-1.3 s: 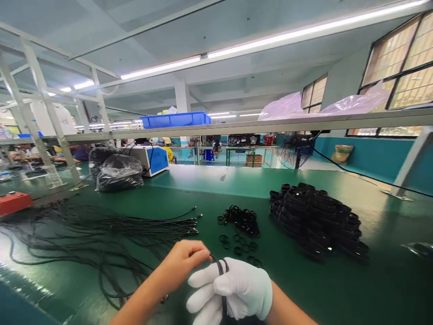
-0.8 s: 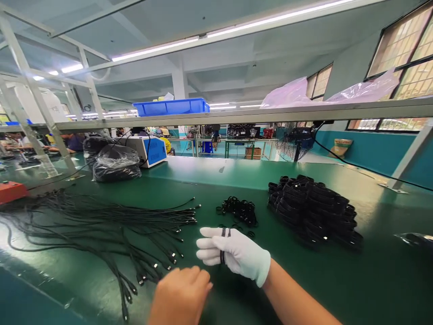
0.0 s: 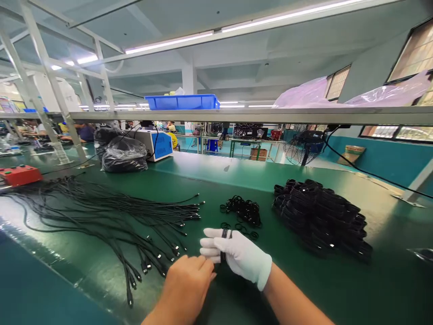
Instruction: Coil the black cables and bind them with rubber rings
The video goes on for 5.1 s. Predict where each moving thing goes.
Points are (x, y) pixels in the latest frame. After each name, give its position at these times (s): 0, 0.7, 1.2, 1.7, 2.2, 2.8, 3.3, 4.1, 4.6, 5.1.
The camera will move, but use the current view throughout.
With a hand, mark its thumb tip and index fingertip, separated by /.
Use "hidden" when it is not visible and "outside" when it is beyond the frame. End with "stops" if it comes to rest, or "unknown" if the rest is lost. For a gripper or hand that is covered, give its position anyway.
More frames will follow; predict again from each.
black cable: (224, 246) (220, 252) (216, 260) (206, 284) (210, 287) (222, 263) (221, 276) (218, 289) (197, 295) (204, 270)
left hand: (206, 270)/(208, 276) (194, 260)/(201, 267) (204, 274)/(203, 278) (195, 258)/(197, 253) (199, 271)/(197, 271) (219, 274)/(214, 262) (211, 273)/(213, 273) (209, 285)/(223, 277) (188, 281)/(209, 280) (195, 265)/(210, 263)
right hand: (216, 241)/(208, 235) (223, 239)/(216, 235) (206, 252)/(201, 245) (194, 281)/(184, 295) (206, 282)/(187, 301) (222, 288)/(217, 302) (215, 315)/(207, 311) (209, 321)/(193, 318) unknown

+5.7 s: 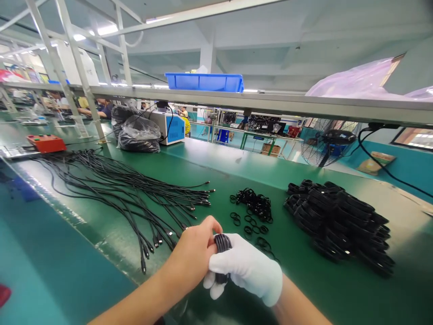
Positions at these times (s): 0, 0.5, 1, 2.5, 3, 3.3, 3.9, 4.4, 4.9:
black cable: (222, 253) (219, 257) (231, 271) (253, 244) (240, 255) (252, 248) (234, 258) (248, 249) (260, 265)
black rubber ring: hidden hidden hidden (239, 245) (228, 256) (230, 252) hidden hidden (246, 262)
left hand: (217, 243)/(221, 239) (207, 248)/(220, 244) (219, 259)/(232, 255) (239, 245)/(231, 251) (223, 256)/(219, 261) (221, 260)/(227, 260) (236, 278)/(241, 268) (236, 264)/(237, 275) (241, 262)/(240, 258)
right hand: (209, 268)/(203, 267) (205, 279)/(203, 273) (221, 301)/(219, 293) (239, 248)/(242, 235) (237, 262)/(237, 250) (240, 263)/(235, 237) (223, 288)/(232, 227) (241, 275)/(237, 247) (264, 297)/(245, 255)

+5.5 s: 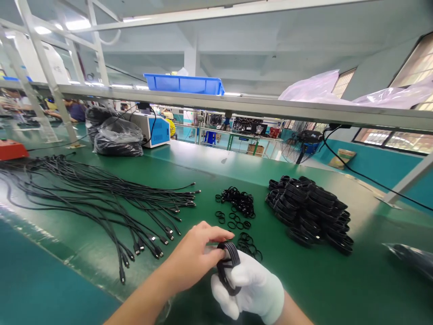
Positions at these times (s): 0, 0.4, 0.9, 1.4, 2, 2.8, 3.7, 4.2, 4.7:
black cable: (229, 266) (215, 255) (216, 251) (213, 258) (214, 253) (221, 258) (220, 243) (294, 213) (305, 221)
black rubber ring: (227, 263) hidden hidden hidden hidden (220, 254) (220, 242) hidden hidden
left hand: (217, 250)/(230, 235) (219, 234)/(218, 234) (219, 253)/(211, 255) (204, 249)/(216, 245) (205, 241)/(215, 237) (206, 245)/(212, 237) (196, 224)/(198, 222) unknown
right hand: (233, 270)/(205, 256) (216, 248)/(205, 246) (209, 269)/(205, 249) (208, 281)/(201, 250) (211, 271)/(203, 246) (230, 253)/(201, 259) (219, 256)/(219, 231) (293, 217)/(298, 210) (309, 213)/(315, 210)

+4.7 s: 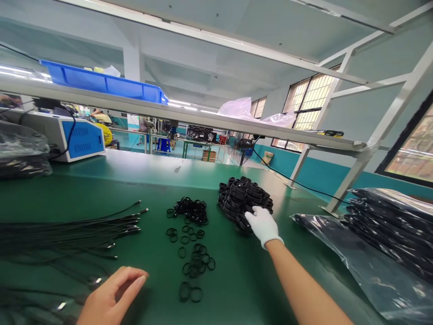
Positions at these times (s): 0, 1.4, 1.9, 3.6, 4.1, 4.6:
black cable: hidden (7, 275) (155, 321) (193, 264) (174, 307) (184, 270)
right hand: (247, 212)/(251, 208) (145, 296)/(146, 278) outside (199, 235)/(187, 235) outside (181, 253)/(169, 249)

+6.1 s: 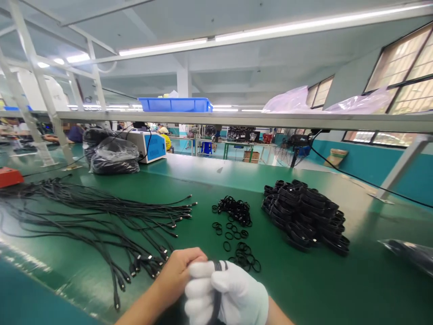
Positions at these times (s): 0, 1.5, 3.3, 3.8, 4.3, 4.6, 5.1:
black cable: (217, 284) (216, 285) (229, 301) (230, 307) (208, 310) (209, 301) (213, 277)
left hand: (202, 260)/(203, 274) (211, 273)/(206, 274) (210, 293)/(223, 286) (223, 301)/(234, 293) (201, 297)/(216, 302) (204, 281)/(219, 292) (207, 274)/(212, 263)
right hand: (221, 285)/(208, 286) (215, 291)/(196, 303) unknown

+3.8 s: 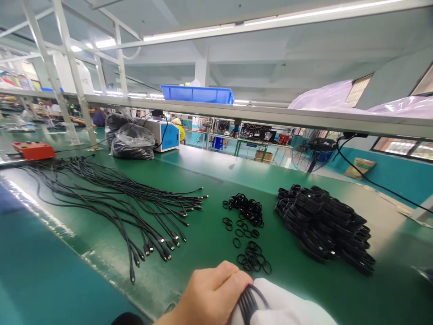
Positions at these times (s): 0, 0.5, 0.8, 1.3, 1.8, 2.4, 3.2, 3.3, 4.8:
black cable: (249, 303) (225, 301) (224, 293) (228, 270) (223, 273) (222, 274) (234, 260) (246, 246) (237, 251)
left hand: (241, 296)/(253, 290) (219, 287)/(234, 295) (220, 272)/(235, 286) (222, 265)/(226, 255) (216, 260)/(224, 258) (211, 259)/(225, 260) (207, 248)/(215, 243) (205, 241)/(212, 239) (228, 250)/(220, 262)

